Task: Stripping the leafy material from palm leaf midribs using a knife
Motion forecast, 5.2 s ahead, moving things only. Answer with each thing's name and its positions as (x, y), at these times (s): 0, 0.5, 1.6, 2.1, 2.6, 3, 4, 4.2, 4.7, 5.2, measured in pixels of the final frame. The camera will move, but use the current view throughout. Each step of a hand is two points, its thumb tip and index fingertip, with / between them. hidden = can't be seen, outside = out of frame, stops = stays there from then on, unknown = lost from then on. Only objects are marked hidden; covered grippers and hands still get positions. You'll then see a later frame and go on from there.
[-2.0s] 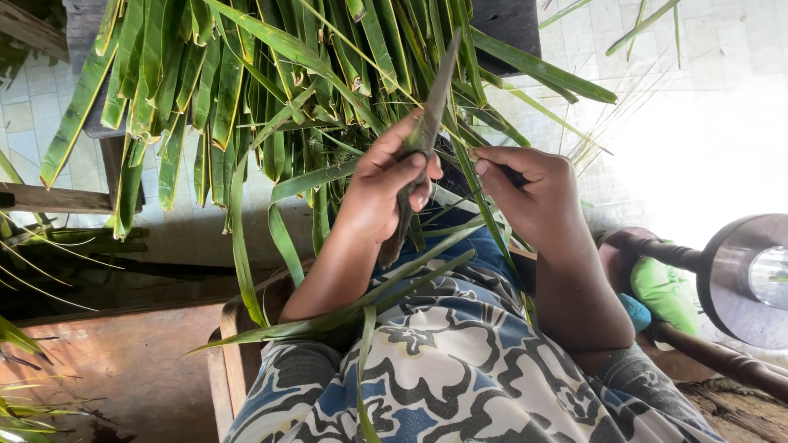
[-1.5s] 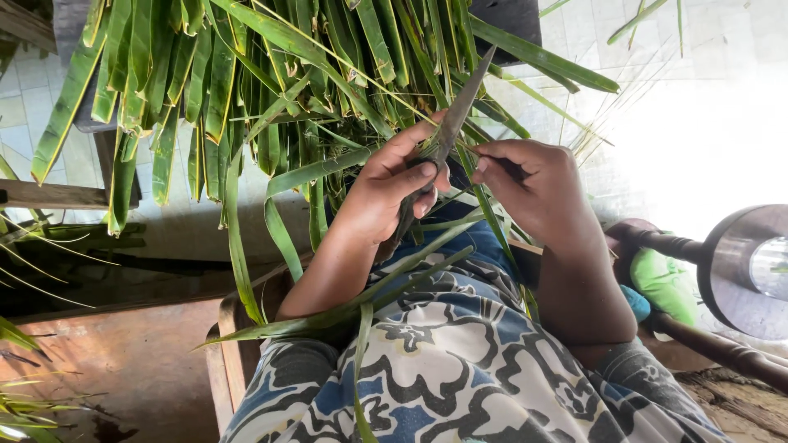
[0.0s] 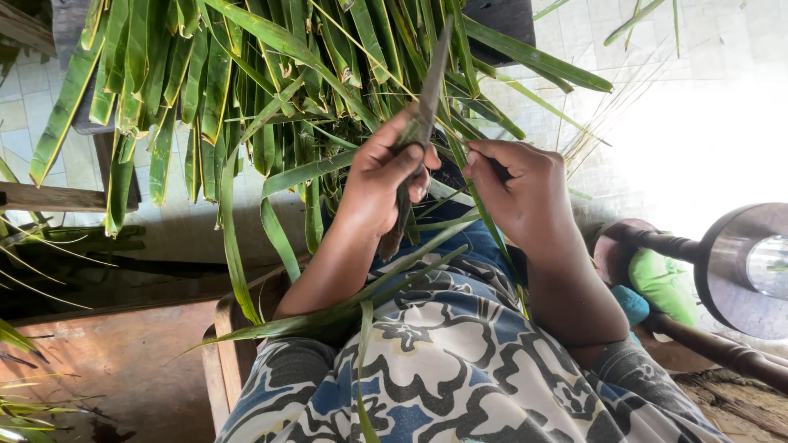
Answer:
pointed knife with dark handle: (417, 133) (443, 150) (457, 161) (456, 160) (429, 139) (459, 160) (443, 155) (437, 151) (423, 143) (423, 142)
thin palm leaf midrib: (388, 75) (388, 78) (396, 79) (409, 68) (424, 65) (406, 69) (377, 82) (378, 81) (376, 83) (371, 84)
left hand: (418, 151)/(420, 105) (440, 173)/(447, 119) (446, 187)/(459, 131) (447, 177)/(453, 126) (426, 162)/(434, 108) (446, 186)/(456, 131) (431, 181)/(439, 117) (429, 173)/(429, 112) (422, 160)/(422, 113) (421, 160)/(423, 116)
right hand: (467, 152)/(465, 147) (468, 148)/(462, 139) (472, 151)/(466, 149) (465, 149)/(460, 150) (476, 149)/(477, 134) (474, 149)/(471, 141) (459, 166)/(459, 154) (458, 163)/(456, 149) stops

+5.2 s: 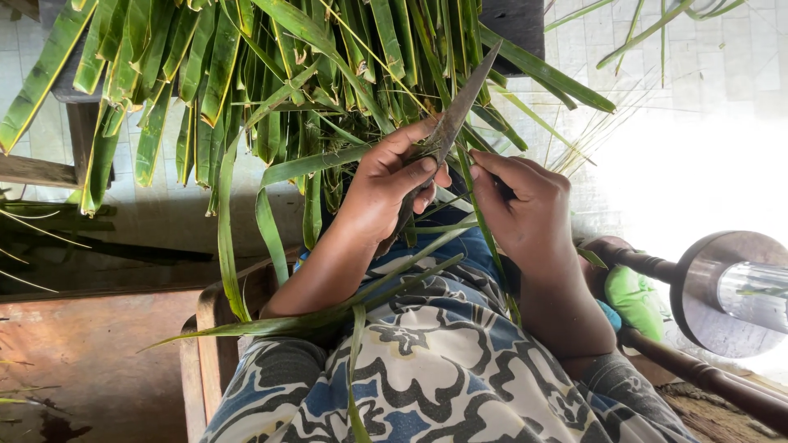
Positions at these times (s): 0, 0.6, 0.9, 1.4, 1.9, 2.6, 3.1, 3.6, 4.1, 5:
pointed knife with dark handle: (437, 145) (424, 140) (456, 167) (436, 148) (463, 172) (464, 165) (453, 157) (435, 144) (457, 166) (450, 156)
thin palm leaf midrib: (395, 81) (428, 77) (416, 79) (434, 79) (418, 81) (434, 82) (430, 80) (419, 83) (418, 84) (424, 87)
left hand: (434, 163)/(440, 119) (418, 158)/(430, 120) (446, 186)/(462, 138) (432, 166)/(441, 113) (452, 190)/(468, 139) (452, 181)/(463, 134) (444, 177)/(456, 127) (430, 161)/(435, 110) (444, 185)/(459, 135) (439, 175)/(449, 125)
right hand: (476, 168)/(475, 151) (495, 162)/(490, 146) (493, 161)/(491, 147) (496, 158)/(492, 143) (491, 163)/(489, 151) (485, 163)/(483, 155) (486, 169)/(480, 151) (481, 167)/(476, 148) (489, 163)/(486, 148) (488, 166)/(484, 156)

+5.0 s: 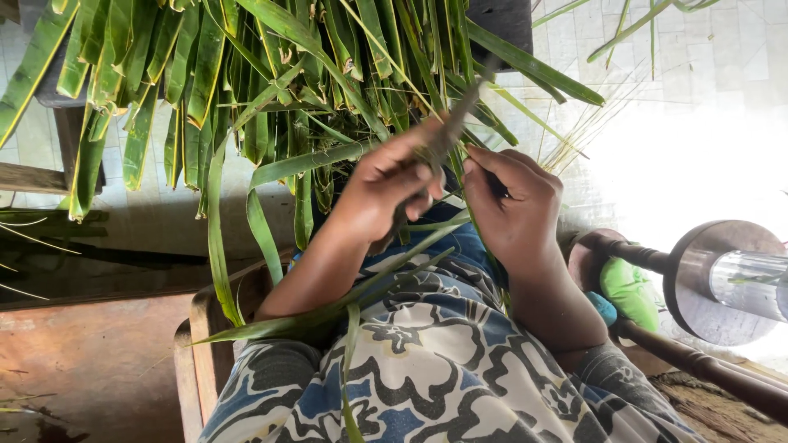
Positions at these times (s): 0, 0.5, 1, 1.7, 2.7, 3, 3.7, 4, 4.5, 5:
pointed knife with dark handle: (437, 150) (415, 140) (409, 139) (435, 154) (435, 154) (443, 160) (420, 145) (409, 141) (394, 124) (448, 167)
thin palm leaf midrib: (408, 81) (394, 79) (382, 74) stops
left hand: (427, 170)/(435, 119) (409, 160)/(417, 106) (405, 157)/(408, 101) (427, 171)/(436, 122) (425, 176)/(436, 123) (434, 182)/(445, 120) (415, 165)/(420, 106) (405, 156)/(408, 100) (392, 142)/(388, 87) (440, 185)/(458, 128)

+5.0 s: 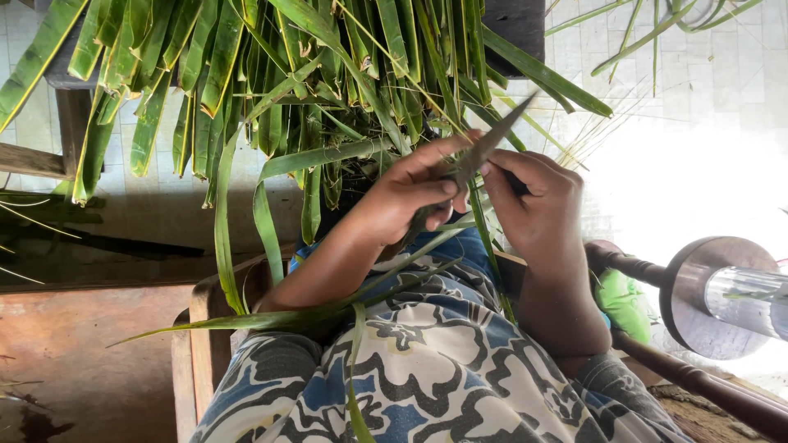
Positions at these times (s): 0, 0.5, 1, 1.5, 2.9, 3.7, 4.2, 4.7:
pointed knife with dark handle: (463, 170) (463, 169) (421, 136) (468, 176) (445, 155) (426, 134) (442, 152) (457, 169)
thin palm leaf midrib: (408, 78) (405, 81) (407, 84) (420, 87) (424, 81) (417, 76) (419, 78) (430, 82)
left hand: (454, 187)/(475, 132) (453, 190)/(473, 137) (417, 156)/(423, 101) (461, 194)/(475, 140) (440, 173)/(451, 120) (423, 154)/(431, 101) (435, 170)/(447, 117) (451, 188)/(466, 134)

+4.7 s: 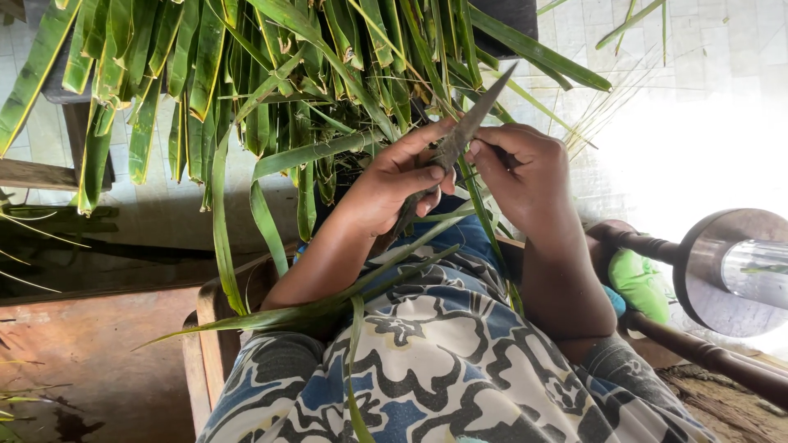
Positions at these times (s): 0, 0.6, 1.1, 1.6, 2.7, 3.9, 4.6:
thin palm leaf midrib: (410, 66) (405, 66) (425, 65) (428, 65) (413, 65) stops
left hand: (441, 175)/(453, 118) (450, 184)/(464, 126) (448, 182)/(463, 126) (441, 163)/(442, 105) (449, 178)/(457, 125) (448, 173)/(458, 121) (446, 166)/(453, 115)
right hand: (473, 138)/(471, 137) (486, 135)/(476, 138) (486, 137)/(475, 155) (475, 140)/(472, 136) (477, 144)/(470, 137) stops

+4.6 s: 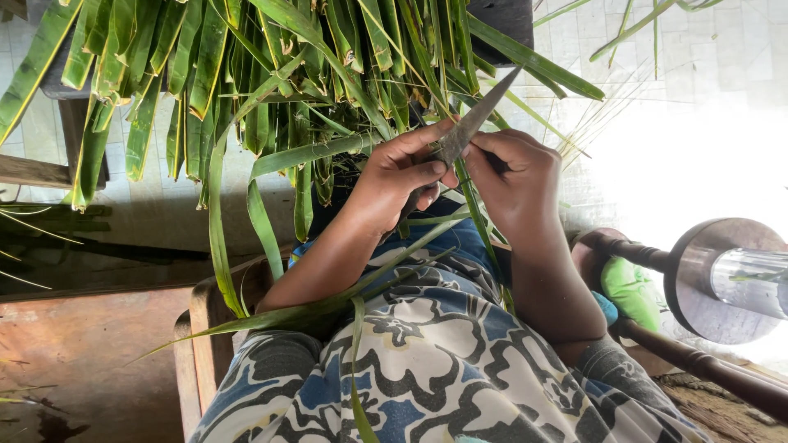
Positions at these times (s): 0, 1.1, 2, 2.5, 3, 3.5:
pointed knife with dark handle: (448, 150) (454, 159) (435, 141) (432, 147) (452, 173) (433, 147)
left hand: (444, 170)/(452, 120) (448, 179)/(460, 124) (429, 160)/(436, 105) (426, 166)/(434, 114) (441, 193)/(457, 127) (426, 166)/(434, 108)
right hand: (466, 146)/(467, 147) (473, 142)/(472, 148) (468, 146)/(465, 138) (469, 155)/(463, 142) (472, 159)/(465, 146) (464, 165)/(459, 151)

